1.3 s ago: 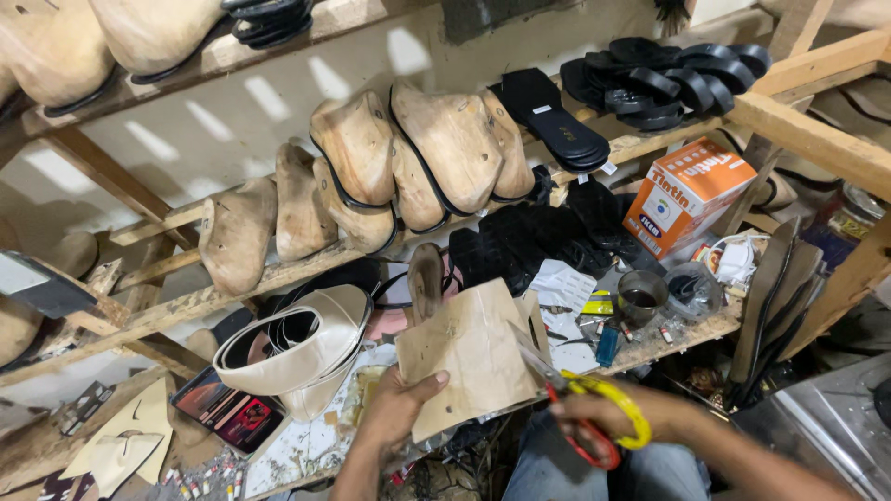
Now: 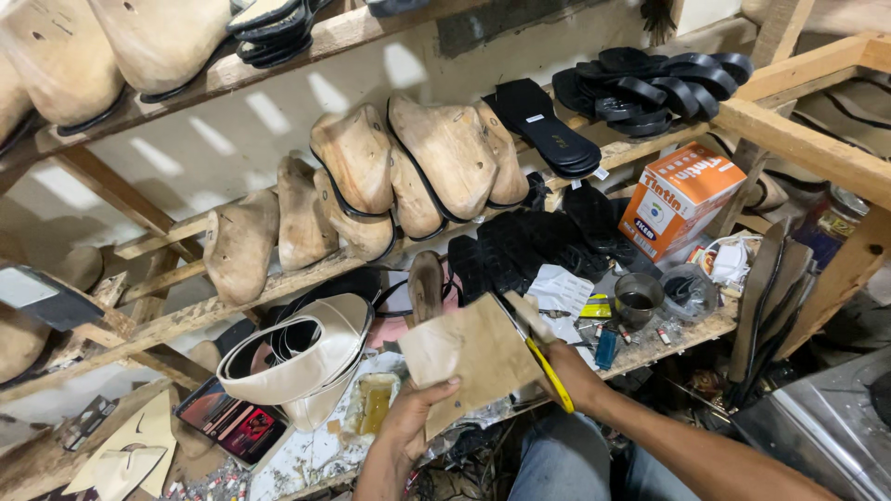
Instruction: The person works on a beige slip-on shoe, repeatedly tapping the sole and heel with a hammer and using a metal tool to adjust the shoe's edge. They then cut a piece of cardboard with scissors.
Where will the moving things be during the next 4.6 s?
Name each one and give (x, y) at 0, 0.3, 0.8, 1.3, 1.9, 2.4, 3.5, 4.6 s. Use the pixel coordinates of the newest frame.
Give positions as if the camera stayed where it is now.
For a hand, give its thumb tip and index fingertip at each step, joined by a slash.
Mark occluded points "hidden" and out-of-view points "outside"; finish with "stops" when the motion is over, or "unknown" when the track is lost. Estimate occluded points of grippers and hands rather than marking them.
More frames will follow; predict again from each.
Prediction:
tan cardboard sheet: (469, 359) (426, 326) (451, 332) (470, 348) (478, 358) (482, 362) (440, 321) (483, 352)
scissors with yellow and red handles: (536, 355) (550, 382) (550, 377) (545, 378) (545, 368) (535, 347) (536, 364) (538, 358)
left hand: (456, 381)/(454, 367) (424, 353)/(417, 333) (448, 359)/(445, 342) (461, 375)/(458, 355) (474, 384)/(465, 369) (479, 381)/(474, 361) (446, 339)/(439, 319) (488, 371)/(485, 354)
right hand: (531, 371)/(527, 361) (530, 394)/(539, 398) (537, 394)/(545, 395) (530, 385)/(540, 395) (542, 391)/(544, 387) (536, 371)/(538, 361) (524, 374)/(534, 377) (532, 376)/(528, 368)

